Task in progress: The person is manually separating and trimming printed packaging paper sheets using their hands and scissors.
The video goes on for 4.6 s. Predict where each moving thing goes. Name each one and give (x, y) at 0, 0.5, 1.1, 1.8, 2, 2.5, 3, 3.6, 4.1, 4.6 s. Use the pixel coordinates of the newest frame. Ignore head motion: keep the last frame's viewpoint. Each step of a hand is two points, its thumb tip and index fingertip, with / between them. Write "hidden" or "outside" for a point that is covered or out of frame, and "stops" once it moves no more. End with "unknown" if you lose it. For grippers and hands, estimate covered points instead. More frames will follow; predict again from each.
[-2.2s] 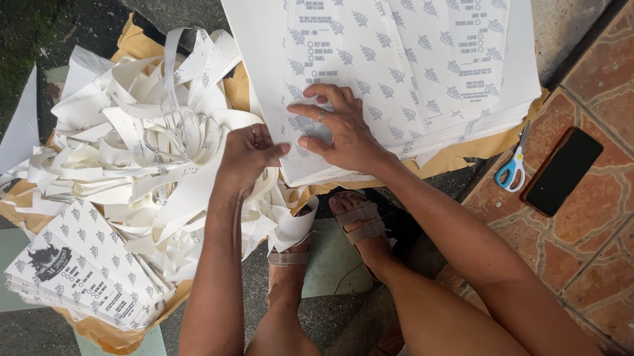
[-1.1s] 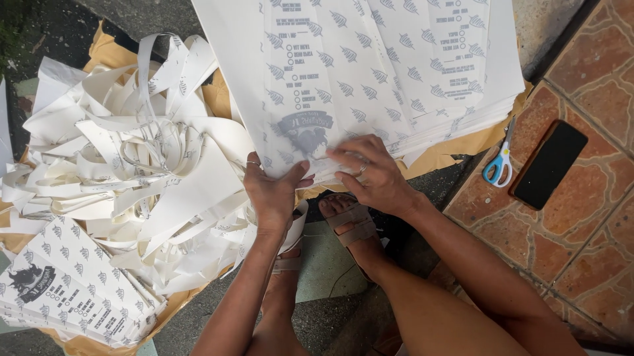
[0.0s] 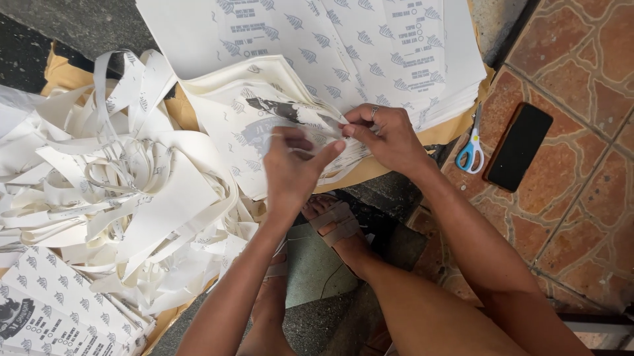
bunch of printed white paper sheets: (317, 59) (320, 60) (321, 63) (314, 64) (317, 61) (315, 61) (319, 60) (199, 99) (313, 63) (319, 66)
left hand: (342, 139)/(300, 135) (347, 122)/(334, 144) (345, 131)/(338, 148) (261, 169)/(254, 159) (224, 179)/(228, 173) (229, 185)/(224, 164) (238, 176)/(220, 158) (173, 227)/(134, 219) (240, 180)/(213, 167) (246, 175)/(227, 163)
right hand: (345, 127)/(343, 126) (356, 129)/(354, 131) (359, 122)/(362, 129) (347, 142)/(341, 138) (324, 151)/(318, 148) (276, 176)/(269, 164) (278, 186)/(268, 162) (327, 137)/(325, 124) (467, 151)/(478, 150) (484, 157)/(484, 156)

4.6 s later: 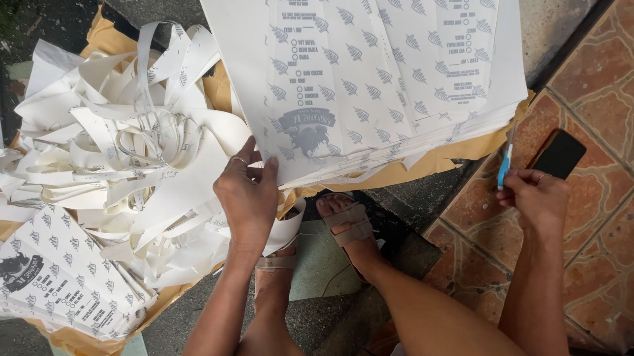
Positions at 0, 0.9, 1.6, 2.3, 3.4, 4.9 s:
blue and white scissors: (506, 158) (452, 150) (312, 150) (308, 161) (316, 152) (363, 158)
left hand: (272, 160)/(255, 146) (274, 170)/(253, 152) (254, 139)/(264, 137) (253, 153)/(247, 145) (246, 144)/(257, 155) (304, 157)/(286, 152)
right hand: (507, 176)/(507, 175) (434, 171)/(445, 157) (326, 157)/(324, 141) (321, 156)/(319, 147) (321, 154)/(324, 143) (374, 173)/(390, 170)

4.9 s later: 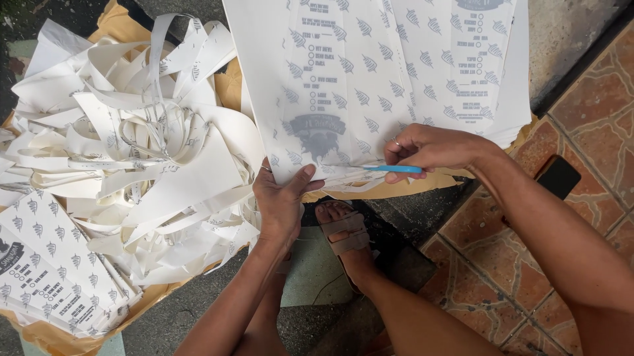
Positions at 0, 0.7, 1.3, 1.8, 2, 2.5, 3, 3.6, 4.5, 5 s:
blue and white scissors: (374, 168) (357, 166) (345, 167) (345, 166) (346, 164) (346, 165) (339, 166) (335, 165) (327, 164) (327, 165)
left hand: (313, 162)/(295, 155) (314, 162)/(298, 156) (318, 164)/(302, 158) (318, 163)/(299, 156) (317, 162)/(294, 155) (311, 165)/(292, 158) (297, 167)/(284, 164) (296, 167)/(281, 163) (296, 169)/(276, 168) (279, 166)/(285, 173)
right hand: (383, 183)/(397, 181) (365, 186)/(379, 179) (352, 184)/(370, 177) (355, 181)/(367, 176) (354, 179)/(366, 176) (354, 180)/(365, 176) (344, 181)/(357, 175) (342, 180)/(355, 175) (335, 179)/(346, 174) (335, 180)/(345, 174)

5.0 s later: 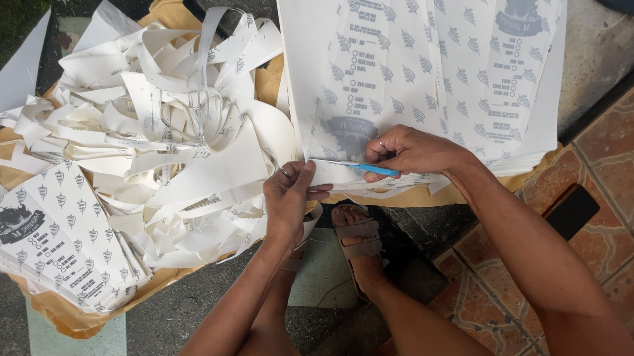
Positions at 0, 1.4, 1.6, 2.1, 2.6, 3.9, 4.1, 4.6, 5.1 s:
blue and white scissors: (359, 166) (345, 169) (343, 166) (344, 168) (339, 165) (368, 201) (368, 198) (375, 197) (368, 197)
bunch of printed white paper sheets: (414, 69) (418, 72) (417, 70) (419, 71) (417, 71) (424, 71) stops
left hand: (312, 162)/(316, 170) (314, 164)/(316, 173) (315, 163)/(317, 173) (316, 164)/(318, 174) (318, 165)/(319, 173) (290, 153)/(294, 145) (292, 154)/(297, 146) (296, 148)/(303, 147) (285, 154)/(295, 145)
right hand: (365, 181)/(375, 177) (350, 182)/(364, 178) (348, 181)/(362, 178) (349, 181)/(363, 178) (346, 180)/(361, 176) (368, 217)/(377, 223) (369, 213)/(376, 219) (375, 212)/(380, 216) (369, 211)/(376, 216)

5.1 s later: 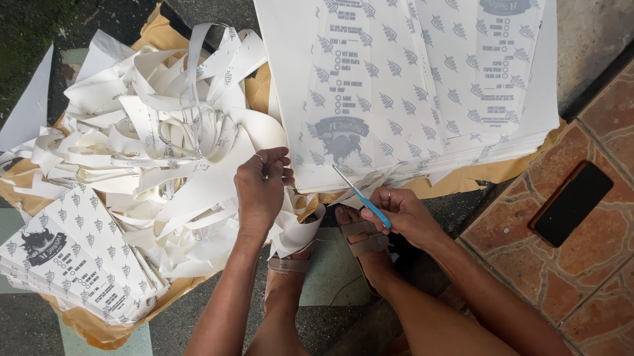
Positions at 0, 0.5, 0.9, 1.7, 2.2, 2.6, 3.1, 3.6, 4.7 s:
blue and white scissors: (363, 198) (365, 197) (367, 197) (337, 158) (336, 203) (323, 190) (312, 175) stops
left hand: (276, 163)/(285, 153) (281, 164)/(285, 155) (305, 158)/(308, 123) (281, 136)/(279, 125) (297, 150)/(290, 138) (299, 157)/(292, 143) (297, 158)/(283, 140) (297, 156)/(279, 139) (298, 122)/(292, 120)
right hand: (364, 212)/(372, 216) (366, 212)/(372, 214) (368, 213)/(374, 214) (346, 157)/(349, 148) (335, 218)/(340, 227) (321, 204)/(327, 215) (307, 189)/(319, 197) (307, 188)/(318, 198) (310, 190)/(308, 204)

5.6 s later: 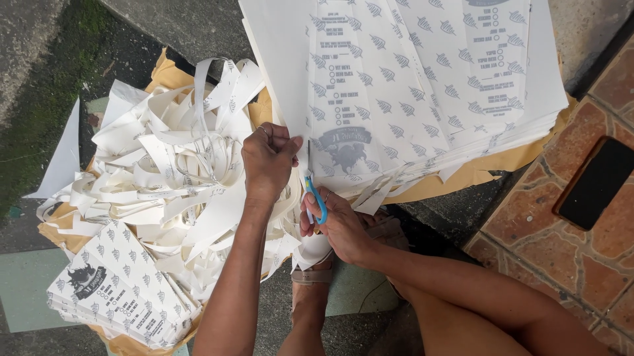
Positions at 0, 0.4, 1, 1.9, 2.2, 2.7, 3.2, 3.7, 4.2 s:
blue and white scissors: (311, 182) (310, 180) (308, 182) (309, 178) (312, 173) (310, 172) (358, 197) (391, 87) (390, 79)
left hand: (296, 140)/(291, 141) (297, 140)/(292, 141) (296, 140)/(292, 141) (295, 141)/(291, 142) (298, 142)/(293, 143) (296, 141)/(291, 142) (300, 135)/(296, 134) (294, 140)/(292, 130) (337, 137)/(331, 123)
right hand: (309, 195)/(303, 208) (305, 193)/(300, 207) (302, 194)/(300, 210) (303, 185)/(301, 202) (305, 176)/(302, 195) (304, 179)/(303, 196) (357, 196)/(361, 201) (360, 118)/(368, 106) (357, 99)/(357, 97)

